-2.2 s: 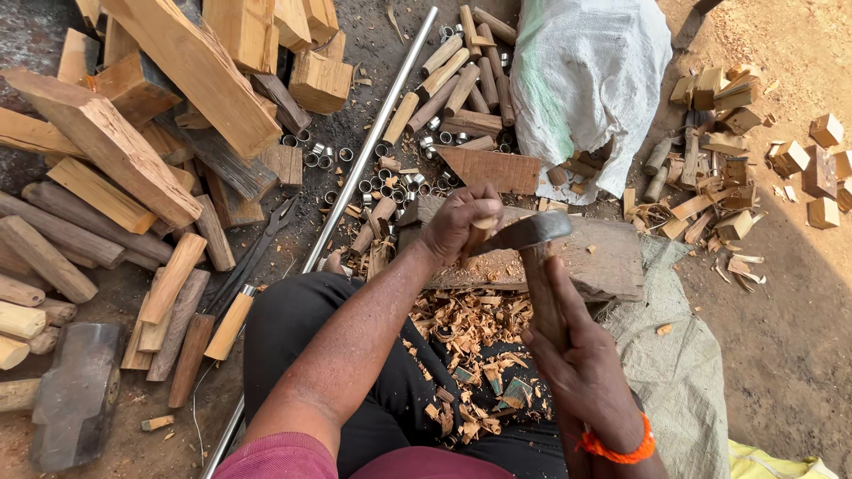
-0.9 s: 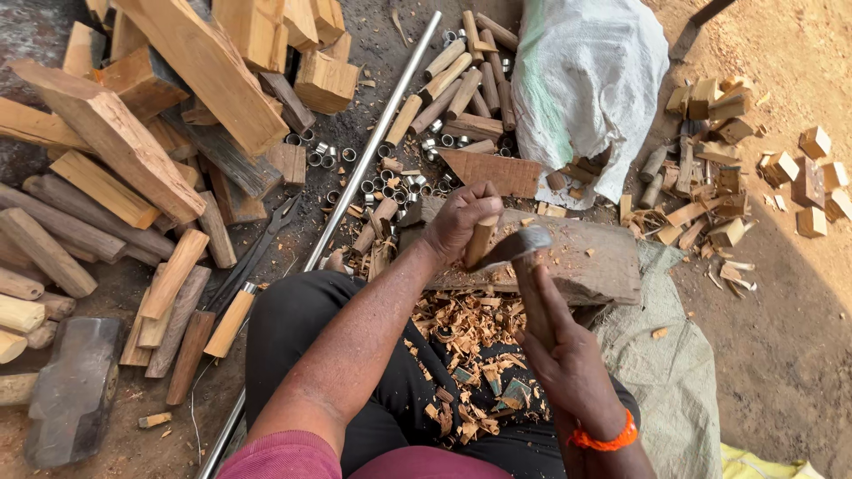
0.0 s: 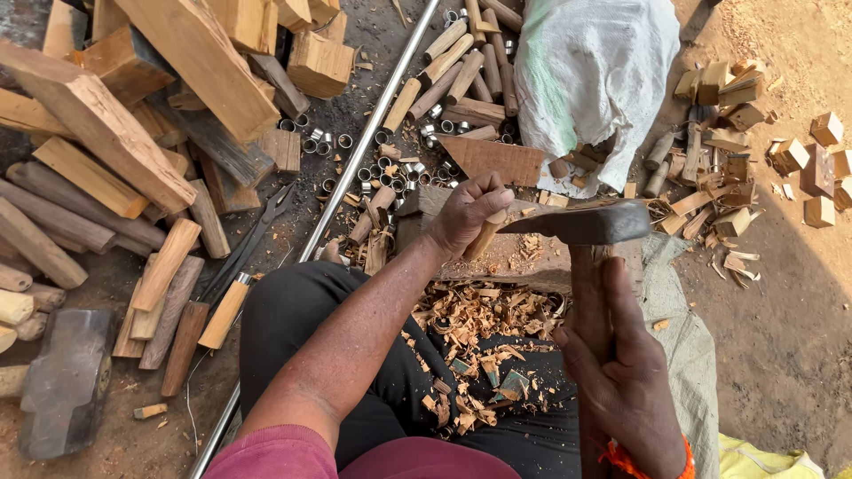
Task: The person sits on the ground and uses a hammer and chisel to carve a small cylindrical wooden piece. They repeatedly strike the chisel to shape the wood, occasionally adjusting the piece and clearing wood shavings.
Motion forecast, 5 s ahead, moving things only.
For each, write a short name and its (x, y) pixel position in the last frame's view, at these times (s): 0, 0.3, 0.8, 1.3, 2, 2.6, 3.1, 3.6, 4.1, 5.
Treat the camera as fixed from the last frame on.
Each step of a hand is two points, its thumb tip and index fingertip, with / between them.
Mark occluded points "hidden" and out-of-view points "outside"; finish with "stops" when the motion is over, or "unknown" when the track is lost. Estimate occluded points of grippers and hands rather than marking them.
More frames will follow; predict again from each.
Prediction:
adze with long wooden handle: (591, 303) (550, 290) (545, 300) (610, 306) (546, 295) (573, 293) (584, 302) (603, 302) (586, 303) (534, 301)
left hand: (511, 197)/(496, 207) (510, 190)/(494, 202) (483, 164)/(498, 203) (498, 180)/(494, 218) (499, 177)/(497, 216) (494, 173)/(491, 210) (498, 176)/(495, 214) (498, 173)/(493, 207) (500, 184)/(494, 209) (486, 164)/(490, 197)
right hand: (564, 334)/(614, 261) (528, 327)/(556, 249) (528, 335)/(555, 271) (566, 346)/(615, 262) (526, 335)/(561, 255) (551, 334)/(592, 260) (553, 336)/(601, 260) (566, 341)/(629, 258) (554, 340)/(605, 258) (514, 341)/(542, 270)

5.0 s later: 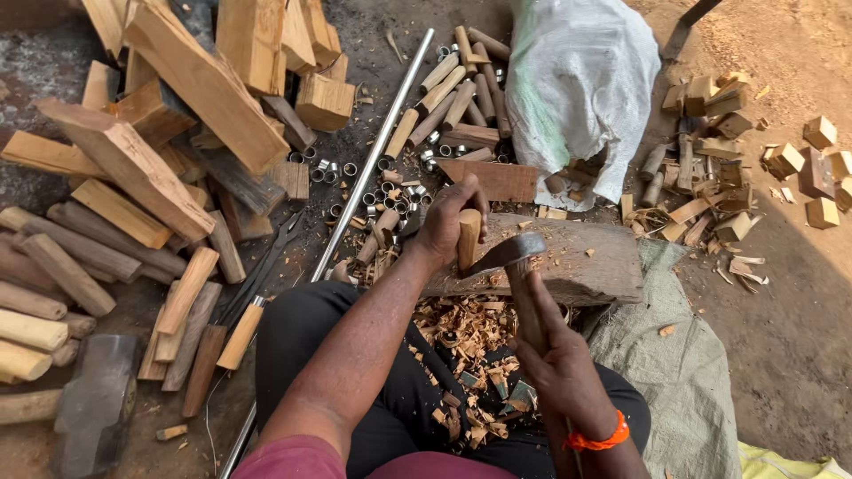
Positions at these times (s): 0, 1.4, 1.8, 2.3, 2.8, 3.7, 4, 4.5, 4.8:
adze with long wooden handle: (528, 306) (530, 293) (567, 299) (540, 293) (510, 296) (549, 303) stops
small cylindrical wooden handle piece: (467, 239) (472, 234) (468, 238) (464, 240) (461, 235) (485, 233) (484, 236) (506, 188) (497, 221)
left hand: (469, 179)/(478, 210) (487, 191)/(483, 217) (485, 188)/(481, 212) (477, 185)/(477, 215) (471, 181)/(473, 213) (493, 201)/(496, 189) (498, 211)/(500, 200) (486, 203)/(481, 172) (494, 242)/(513, 205)
right hand: (512, 347)/(534, 276) (516, 333)/(533, 256) (544, 334)/(582, 260) (524, 334)/(545, 259) (500, 332)/(517, 254) (530, 334)/(561, 272) stops

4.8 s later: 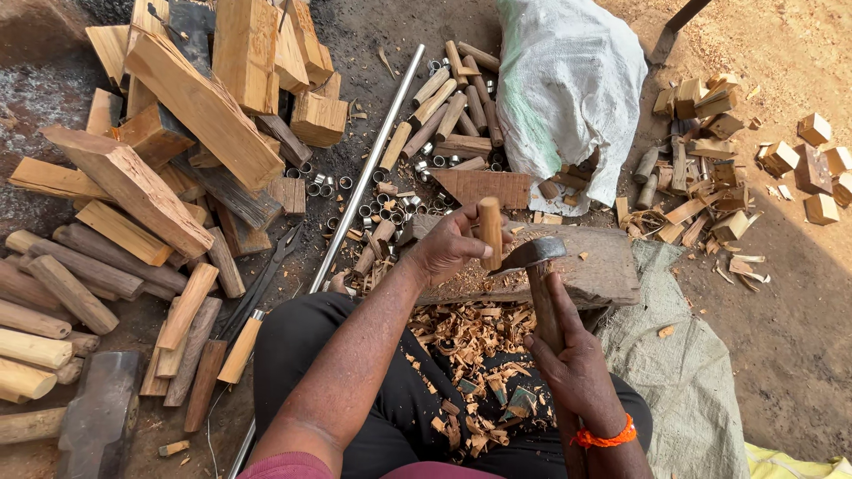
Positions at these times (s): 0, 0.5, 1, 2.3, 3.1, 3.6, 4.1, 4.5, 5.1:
adze with long wooden handle: (546, 309) (547, 311) (574, 322) (599, 312) (560, 306) (567, 308) (604, 313) (520, 312) (546, 313)
small cylindrical wooden handle piece: (490, 232) (474, 251) (465, 260) (466, 259) (460, 257) (459, 257) (461, 260) (460, 261) (463, 254)
left hand: (488, 253)/(506, 216) (486, 210)/(495, 231) (487, 224)/(482, 240) (481, 226)/(476, 238) (479, 225)/(473, 239) (478, 224)/(471, 237) (483, 219)/(477, 243) (479, 219)/(466, 237) (473, 205)/(478, 222)
right hand: (529, 340)/(557, 275) (528, 345)/(557, 275) (538, 356)/(578, 267) (565, 344)/(625, 257) (539, 352)/(570, 273) (543, 344)/(581, 264) (576, 355)/(624, 269) (506, 350)/(519, 272) (535, 355)/(557, 286)

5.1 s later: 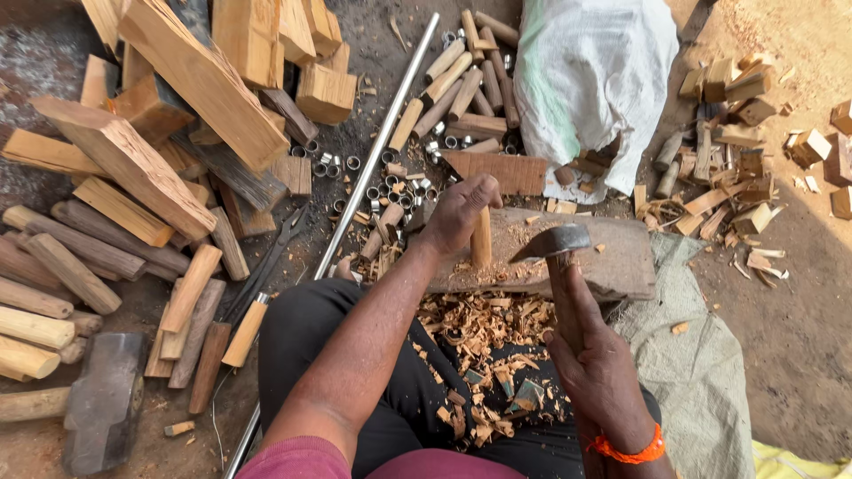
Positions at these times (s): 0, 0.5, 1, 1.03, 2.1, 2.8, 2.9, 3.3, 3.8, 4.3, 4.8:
adze with long wooden handle: (566, 301) (592, 310) (596, 314) (597, 312) (602, 314) (591, 320) (595, 322) (621, 325) (632, 301) (672, 311) (543, 294)
small cylindrical wooden handle piece: (481, 236) (441, 126) (368, 134) (375, 137) (488, 224) (483, 244) (481, 208) (487, 213) (501, 219) (484, 227) (431, 180)
left hand: (495, 185)/(498, 203) (448, 161)/(441, 136) (375, 159)/(373, 144) (373, 163)/(372, 150) (465, 233)/(471, 219) (484, 265)/(481, 239) (499, 226)/(492, 207) (506, 230)/(501, 198) (512, 244)/(507, 206) (495, 249)/(494, 219) (440, 211)/(442, 187)
right hand: (552, 343)/(580, 273) (568, 339)/(603, 275) (571, 340)/(609, 281) (572, 340)/(610, 281) (576, 342)/(616, 278) (563, 343)/(600, 282) (578, 351)/(582, 294) (618, 380)/(616, 313) (603, 329)/(624, 250) (632, 348)/(674, 285) (516, 333)/(540, 271)

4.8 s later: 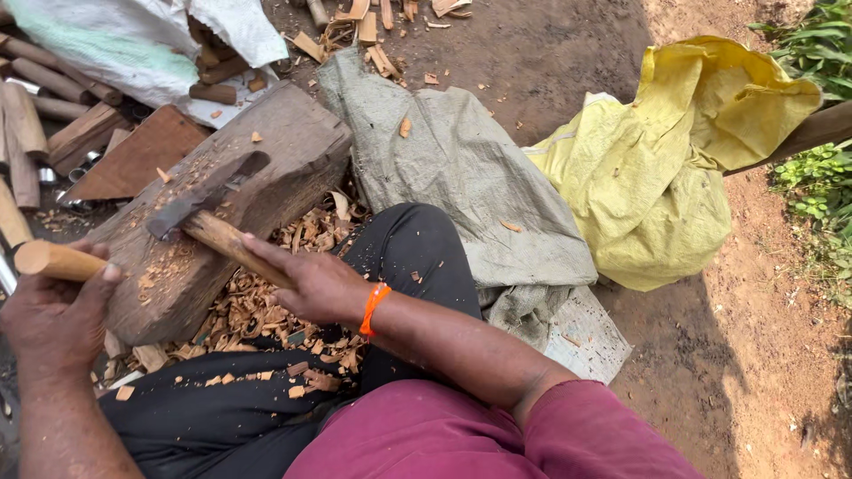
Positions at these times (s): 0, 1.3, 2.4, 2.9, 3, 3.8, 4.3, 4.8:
adze with long wooden handle: (246, 253) (287, 271) stops
small cylindrical wooden handle piece: (64, 262) (47, 253) (50, 245) (58, 249) (51, 250) (79, 259) (89, 263) (85, 271)
grey-green woven sack: (459, 186) (457, 185) (471, 190) (463, 193) (459, 187) (472, 194) (519, 125) outside
left hand: (116, 272)/(91, 253) (96, 262)/(66, 250) (99, 252)/(73, 232) (103, 258)/(79, 237) (104, 261)/(80, 242) (120, 266)/(94, 249) (126, 266)/(104, 254) (125, 271)/(103, 257)
right hand: (272, 299)/(242, 232) (473, 307)/(473, 246) (532, 240)/(530, 246) (461, 269)/(453, 230) (459, 254)/(455, 229) (451, 258)/(456, 261) (565, 124)/(580, 134) outside

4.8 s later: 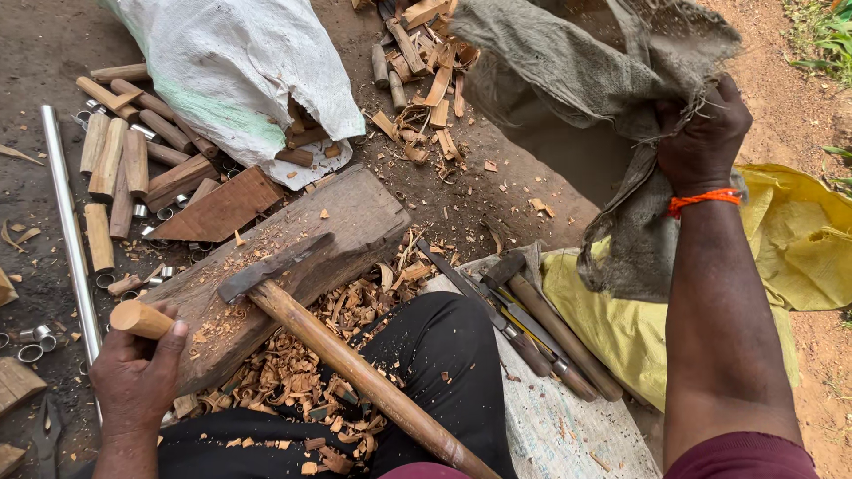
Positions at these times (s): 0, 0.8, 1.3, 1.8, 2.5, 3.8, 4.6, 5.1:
small cylindrical wooden handle piece: (144, 322) (205, 307) (226, 296) (241, 276) (245, 280) (238, 269) (234, 282) (237, 276)
small metal ferrule ring: hidden (174, 339) (225, 290) (243, 265) (248, 268) (239, 259) (238, 264) (238, 267)
grey-green woven sack: (606, 113) (522, 192) stops
short-handled lump hammer: (549, 317) (569, 318) (552, 292) outside outside outside outside outside
left hand: (179, 326)/(162, 308) (213, 325)/(183, 304) (239, 300)/(222, 283) (260, 290)/(240, 274) (266, 289)/(238, 269) (273, 275)/(227, 278) (260, 273)/(230, 271) (268, 270)/(221, 276)
right hand: (672, 113)/(673, 96) (575, 347)/(574, 304) (561, 293)/(564, 268) (456, 349)/(518, 260) (358, 346)/(318, 284) (367, 384)/(359, 284) (306, 403)/(238, 323) (337, 390)/(289, 299)

